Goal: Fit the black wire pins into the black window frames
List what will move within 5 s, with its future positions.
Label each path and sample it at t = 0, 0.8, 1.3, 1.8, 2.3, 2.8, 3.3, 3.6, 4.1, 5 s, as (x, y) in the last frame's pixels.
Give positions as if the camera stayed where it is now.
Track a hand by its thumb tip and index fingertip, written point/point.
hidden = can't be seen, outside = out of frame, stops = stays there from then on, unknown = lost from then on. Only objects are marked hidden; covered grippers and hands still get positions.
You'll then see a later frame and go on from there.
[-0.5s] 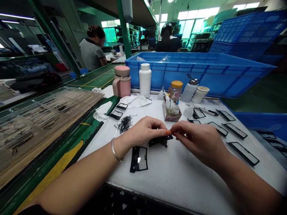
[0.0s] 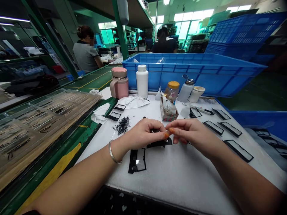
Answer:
black window frame: (159, 141) (153, 151) (153, 151) (153, 151) (153, 151) (151, 152) (149, 156) (150, 152) (159, 128) (165, 122)
black wire pin: hidden hidden (162, 135) (162, 134) (157, 124) (150, 137) (150, 146) (153, 143) (149, 112) hidden
left hand: (170, 135)/(165, 141) (167, 139)/(165, 143) (160, 132)/(158, 135) (167, 141)/(162, 131) (156, 127)/(155, 129) (149, 136)/(146, 140) (147, 145)/(148, 147) (148, 142)/(150, 144) (150, 116)/(150, 116) (163, 128)/(161, 131)
right hand: (169, 129)/(165, 131) (166, 141)/(167, 145) (165, 137)/(166, 144) (164, 134)/(164, 138) (162, 140)/(166, 142) (161, 153)/(168, 160) (161, 155)/(163, 161) (160, 154)/(166, 161) (165, 134)/(167, 142) (166, 131)/(159, 128)

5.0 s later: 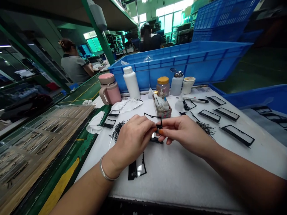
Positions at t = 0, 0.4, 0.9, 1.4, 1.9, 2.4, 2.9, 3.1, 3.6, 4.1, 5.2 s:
black window frame: (153, 122) (154, 122) (154, 122) (155, 122) (151, 122) (148, 123) (149, 123) (149, 124) (148, 124) (151, 123) (153, 120)
left hand: (155, 128)/(154, 131) (155, 128)/(154, 130) (154, 128)/(154, 130) (153, 125)/(152, 123) (154, 123)/(151, 123) (153, 123)/(150, 125) (154, 124)/(151, 125) (154, 124)/(151, 125) (148, 121)/(147, 118) (126, 122)/(126, 122) (140, 118)/(141, 122)
right hand: (158, 131)/(151, 128) (159, 131)/(151, 130) (160, 131)/(152, 130) (160, 129)/(159, 135) (157, 129)/(155, 133) (159, 128)/(152, 130) (159, 129)/(151, 129) (160, 129)/(153, 130) (158, 126)/(160, 134) (163, 124)/(165, 126) (159, 121)/(161, 127)

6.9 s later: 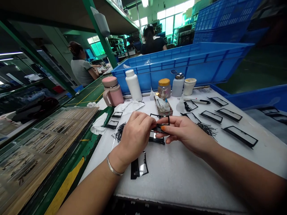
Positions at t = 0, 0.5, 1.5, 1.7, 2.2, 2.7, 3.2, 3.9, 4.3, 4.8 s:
left hand: (153, 123)/(154, 126) (154, 123)/(153, 127) (157, 126)/(158, 125) (155, 124)/(152, 115) (154, 123)/(153, 121) (156, 123)/(153, 123) (155, 122)/(152, 123) (154, 121)/(151, 122) (154, 122)/(153, 115) (158, 129)/(161, 123)
right hand: (160, 126)/(155, 125) (159, 128)/(155, 126) (159, 129)/(160, 127) (160, 127)/(162, 126) (157, 128)/(159, 126) (157, 128)/(160, 128) (158, 128)/(158, 125) (158, 128)/(157, 125) (161, 129)/(154, 127) (160, 131)/(154, 130)

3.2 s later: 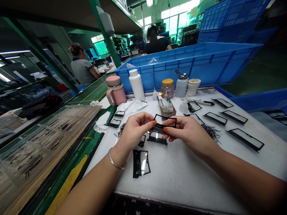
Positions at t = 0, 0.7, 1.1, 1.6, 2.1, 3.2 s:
black window frame: (165, 124) (164, 123) (161, 124) (158, 126) (157, 127) (163, 123)
left hand: (158, 122)/(155, 122) (157, 121)/(154, 122) (157, 122)/(157, 115) (162, 129)/(164, 123) (162, 131)/(164, 125) (155, 123)/(159, 121)
right hand: (162, 128)/(162, 125) (162, 128)/(160, 125) (164, 129)/(158, 126) (164, 131)/(158, 130) (163, 132)/(157, 132) (165, 128)/(157, 125)

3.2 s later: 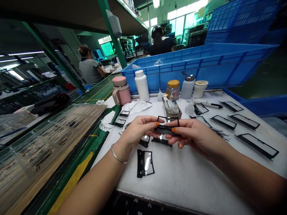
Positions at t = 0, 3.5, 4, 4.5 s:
black window frame: (167, 125) (117, 132) stops

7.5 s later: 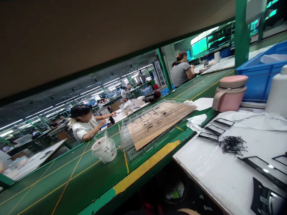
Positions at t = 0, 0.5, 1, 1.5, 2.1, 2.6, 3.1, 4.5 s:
black window frame: (269, 200) (269, 200) (269, 200) (269, 200) (261, 202) hidden hidden outside

